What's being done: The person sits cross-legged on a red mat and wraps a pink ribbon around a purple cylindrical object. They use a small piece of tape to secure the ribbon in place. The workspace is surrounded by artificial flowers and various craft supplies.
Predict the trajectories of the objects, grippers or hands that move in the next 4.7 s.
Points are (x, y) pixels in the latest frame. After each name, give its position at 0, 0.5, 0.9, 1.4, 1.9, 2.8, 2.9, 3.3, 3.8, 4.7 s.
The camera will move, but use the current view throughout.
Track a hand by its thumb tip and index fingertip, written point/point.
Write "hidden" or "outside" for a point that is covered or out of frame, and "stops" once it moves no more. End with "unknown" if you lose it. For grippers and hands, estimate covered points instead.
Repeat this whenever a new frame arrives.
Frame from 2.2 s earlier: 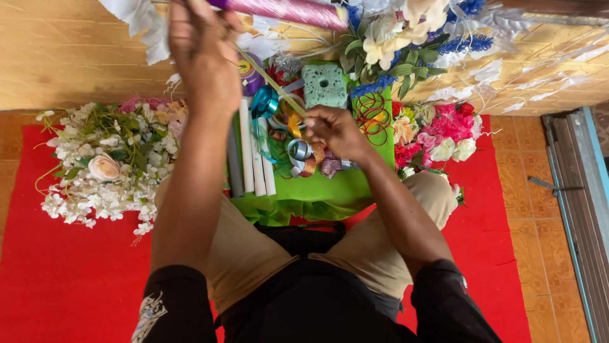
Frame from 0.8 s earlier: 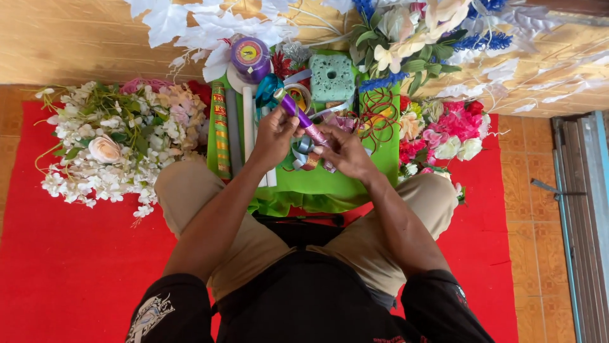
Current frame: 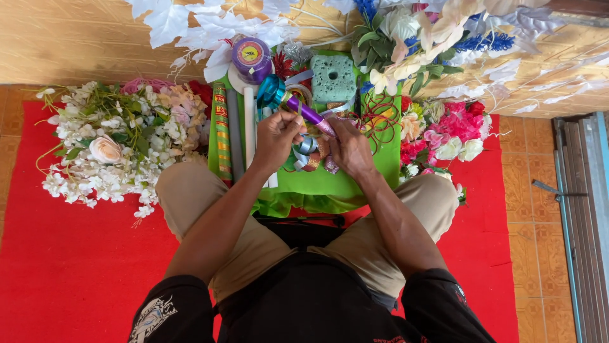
pink and purple wrapped tube: (314, 118) (315, 122) (314, 125) (319, 137) (311, 124) (315, 139) (315, 139) (315, 138) (304, 131) (294, 120)
thin gold ribbon strip: (299, 110) (297, 108) (295, 108) (299, 109) (292, 103) (299, 107) (298, 107) (297, 106) (289, 102) (274, 97)
left hand: (301, 118)/(301, 120) (297, 115)/(299, 118) (300, 118)/(300, 120) (303, 123)/(305, 116) (298, 113)/(299, 110) (298, 115)/(304, 114) (298, 114)/(304, 113) (298, 114)/(303, 112) (287, 110)/(293, 107) (273, 103)/(278, 100)
right hand: (327, 133)/(327, 121) (323, 139)/(322, 126) (325, 145)/(319, 134) (327, 144)/(313, 141) (316, 147)/(313, 135) (322, 139)/(307, 144) (323, 139)/(309, 145) (324, 133)/(309, 146) (327, 128)/(307, 138) (322, 148)/(311, 140)

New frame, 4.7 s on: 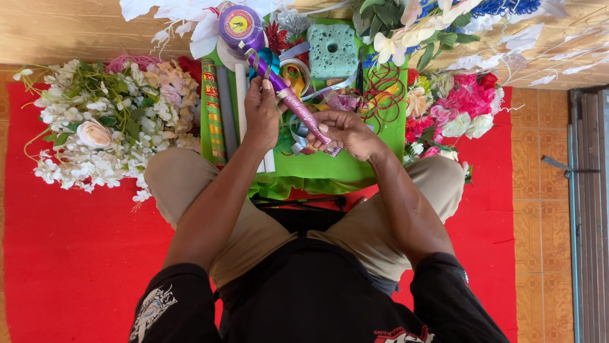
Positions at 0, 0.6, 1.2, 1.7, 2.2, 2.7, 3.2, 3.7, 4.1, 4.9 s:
pink and purple wrapped tube: (290, 99) (289, 98) (305, 84) (299, 96) (301, 112) (305, 57) (279, 65) (261, 71) (251, 67) (293, 93)
thin gold ribbon strip: (267, 73) (269, 70) (283, 62) (294, 88) (301, 102) (308, 114) (314, 126) (307, 124) (302, 121) hidden
left hand: (266, 81)/(272, 77) (266, 80)/(276, 76) (272, 80)/(262, 69) (317, 124)/(331, 115) (334, 139)/(344, 133) (310, 59)/(312, 26) (261, 36)/(246, 10) (241, 47)/(225, 28) (226, 48)/(206, 34) (286, 73)/(272, 49)
right hand: (321, 129)/(309, 120) (321, 126)/(306, 123) (331, 117)/(317, 109) (328, 122)/(314, 115) (345, 123)/(324, 103) (325, 117)/(315, 97) (318, 122)/(308, 108) (311, 126)/(311, 141) (304, 137)/(305, 141) (305, 129)/(301, 116)

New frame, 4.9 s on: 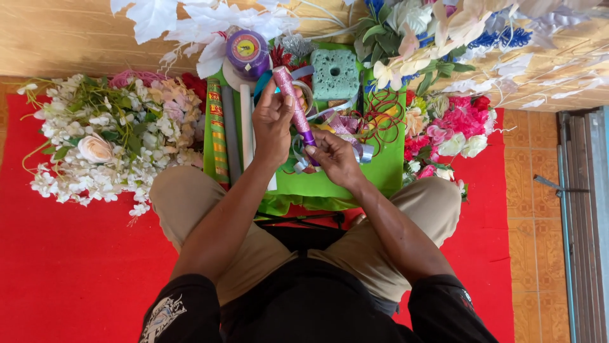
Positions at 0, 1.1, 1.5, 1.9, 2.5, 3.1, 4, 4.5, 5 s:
pink and purple wrapped tube: (297, 114) (293, 123) (292, 120) (294, 118) (291, 124) (297, 131) (298, 136) (300, 139) (300, 140)
left hand: (291, 96)/(278, 72) (260, 86)/(285, 82) (258, 87)/(286, 78) (258, 87)/(280, 77) (258, 90)/(279, 86) (282, 105)/(294, 97) (274, 101)/(293, 97) (283, 105)/(302, 104) (286, 108)/(301, 104)
right hand: (308, 149)/(304, 136) (310, 153)/(302, 141) (306, 154)/(302, 138) (309, 149)/(311, 133) (308, 151)/(310, 132) (307, 108)/(303, 100) (324, 109)/(315, 112) (309, 109)/(308, 111) (302, 107)/(301, 112)

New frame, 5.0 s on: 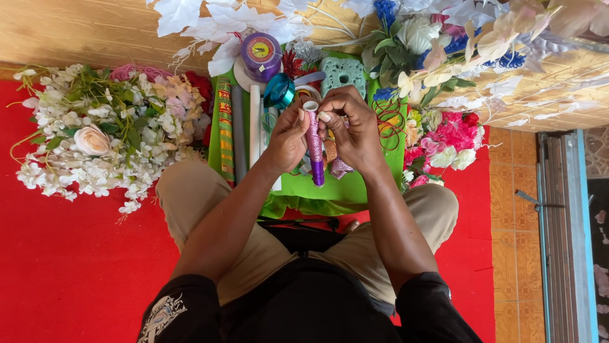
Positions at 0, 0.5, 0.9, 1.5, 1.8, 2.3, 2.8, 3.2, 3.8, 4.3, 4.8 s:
pink and purple wrapped tube: (314, 143) (314, 143) (316, 144) (318, 145) (318, 146) (291, 116) (299, 106) (298, 94) (281, 93) (285, 86) (295, 85)
thin gold ribbon strip: (319, 113) (319, 114) (318, 113) (318, 110) (315, 113) hidden hidden hidden (331, 127) (338, 129) (329, 140)
left hand: (304, 111)/(317, 108) (302, 110)/(312, 108) (304, 111)/(314, 108) (304, 111)/(310, 109) (302, 112)/(312, 110) (250, 78)/(267, 76) (282, 91)/(293, 76) (311, 106)/(309, 90) (297, 94)/(284, 82) (299, 98)/(293, 85) (312, 107)/(301, 84)
right hand: (323, 110)/(322, 115) (327, 109)/(324, 116) (322, 110)/(322, 114) (320, 107)/(324, 106) (314, 110)/(323, 102) (323, 151)/(316, 141) (326, 143)/(318, 134) (352, 126)/(326, 125) (330, 139)/(327, 140) (354, 129)/(349, 127) (335, 138)/(329, 134)

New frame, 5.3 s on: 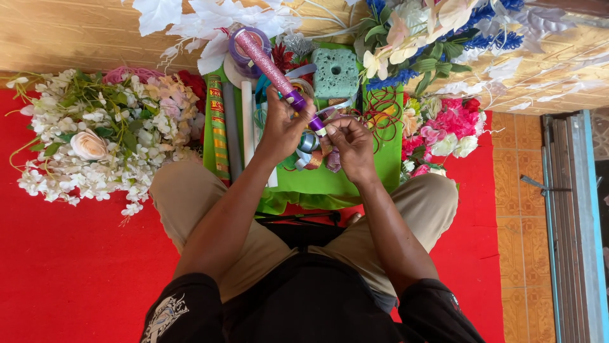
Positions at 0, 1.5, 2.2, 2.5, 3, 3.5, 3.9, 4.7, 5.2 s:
pink and purple wrapped tube: (280, 82) (280, 79) (281, 78) (293, 79) (286, 100) (291, 119) (308, 138) (312, 143) (313, 146)
thin gold ribbon strip: (324, 131) (332, 130) (331, 130) (328, 131) (322, 143) (319, 112) (330, 108) (335, 115) (334, 117)
left hand: (310, 105)/(290, 82) (322, 125)/(275, 75) (323, 124)/(281, 75) (331, 131)/(290, 75) (271, 81)/(267, 68) (285, 89)/(292, 75) (307, 105)/(317, 99) (316, 109)/(327, 110) (318, 115)/(330, 131)
right hand: (330, 128)/(330, 129) (347, 126)/(346, 126) (344, 126)/(342, 126) (334, 130)/(331, 130) (328, 136)/(326, 137) (338, 129)/(334, 127) (344, 115)/(347, 115) (346, 115)/(343, 113) (340, 115)/(345, 117)

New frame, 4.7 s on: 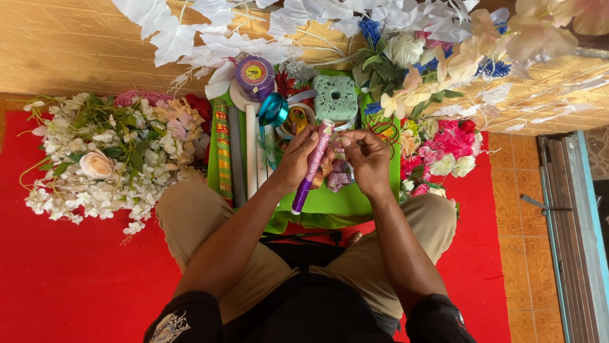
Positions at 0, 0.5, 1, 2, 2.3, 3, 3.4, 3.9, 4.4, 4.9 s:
pink and purple wrapped tube: (313, 166) (314, 169) (314, 169) (315, 170) (315, 171) (315, 174) (313, 176) (312, 178) (311, 168) (307, 163)
thin gold ribbon strip: (335, 139) (334, 141) (335, 144) (334, 147) (334, 147) (332, 144) (333, 144) (335, 146) (324, 147) hidden
left hand: (317, 134)/(328, 134) (319, 139)/(331, 154) (319, 140)/(335, 148) (325, 140)/(335, 156) (326, 141)/(336, 156) (324, 138)/(333, 158) (330, 144)/(335, 164) (325, 141)/(335, 163) (312, 133)/(327, 150) (296, 122)/(316, 136)
right hand: (345, 140)/(343, 138) (340, 139)/(344, 142) (344, 140)/(346, 143) (341, 142)/(342, 147) (341, 142)/(342, 147) (336, 145)/(338, 148) (337, 146)/(338, 149) (340, 145)/(339, 144) (331, 159)/(333, 155) (308, 180)/(307, 168)

